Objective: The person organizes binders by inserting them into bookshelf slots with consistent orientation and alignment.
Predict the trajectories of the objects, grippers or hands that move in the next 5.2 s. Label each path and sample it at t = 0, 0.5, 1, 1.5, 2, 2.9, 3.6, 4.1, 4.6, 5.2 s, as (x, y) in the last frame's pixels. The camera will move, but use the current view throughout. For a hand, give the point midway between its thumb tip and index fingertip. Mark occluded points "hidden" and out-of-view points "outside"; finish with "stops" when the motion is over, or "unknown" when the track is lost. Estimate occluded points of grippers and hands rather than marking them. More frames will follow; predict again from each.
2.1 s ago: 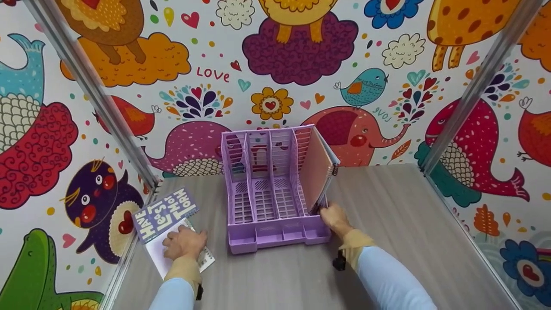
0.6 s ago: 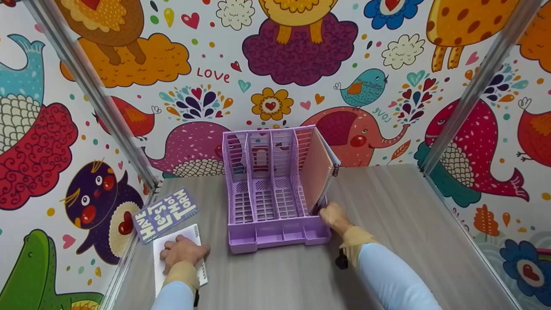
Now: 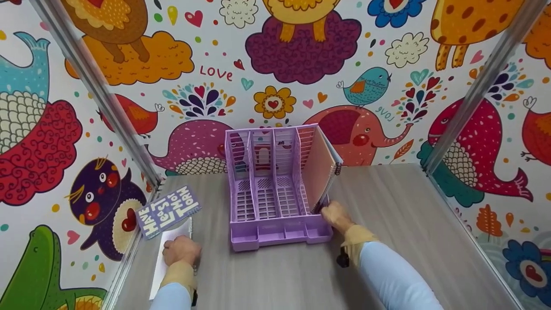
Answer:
white spiral notebook: (172, 257) (172, 254) (177, 239) (182, 221) (192, 204) (218, 185) (247, 176) (269, 173) (285, 170) (294, 166)
left hand: (187, 251) (187, 251) (180, 236) (176, 218) (191, 208) (220, 193) (250, 186) (272, 182) (286, 176) (293, 174)

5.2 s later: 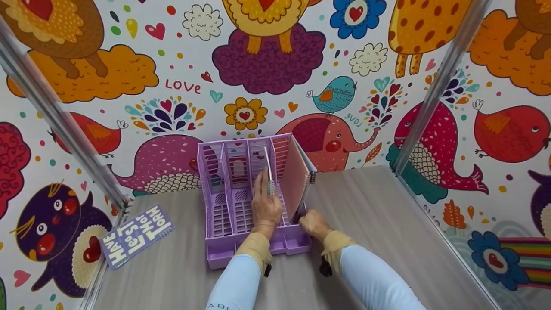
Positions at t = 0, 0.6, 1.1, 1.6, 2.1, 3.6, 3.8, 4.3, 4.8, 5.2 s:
left hand: (269, 186) (276, 186) (279, 198) (279, 193) (279, 198) (276, 204) (275, 209) (248, 214) (219, 216) (198, 219)

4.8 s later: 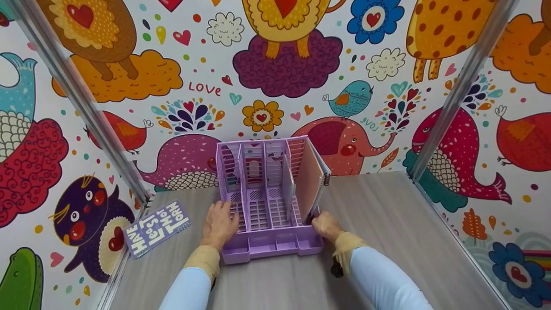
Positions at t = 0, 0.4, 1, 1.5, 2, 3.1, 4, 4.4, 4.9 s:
purple notebook with white lettering: (158, 228) (158, 228) (156, 228) (157, 227) (157, 226) (156, 241) (160, 254) stops
left hand: (234, 213) (214, 215) (190, 229) (180, 247) (175, 252) (174, 264) (173, 268) (167, 268) (164, 262)

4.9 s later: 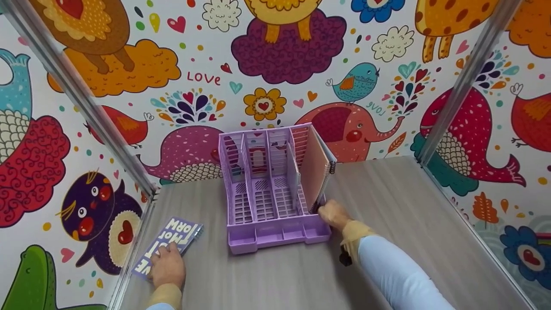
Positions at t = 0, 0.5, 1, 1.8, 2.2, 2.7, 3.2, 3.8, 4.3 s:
purple notebook with white lettering: (168, 247) (164, 244) (174, 222) (214, 182) (236, 172) (262, 168) (276, 163) (286, 168) (291, 173)
left hand: (172, 253) (166, 255) (171, 237) (207, 208) (230, 200) (256, 192) (273, 185) (283, 182) (289, 189)

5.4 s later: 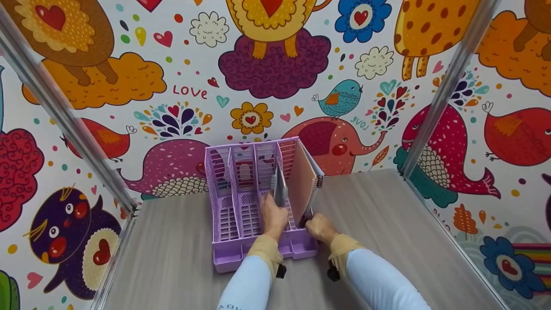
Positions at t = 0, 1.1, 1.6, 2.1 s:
left hand: (278, 204) (284, 217) (281, 211) unknown

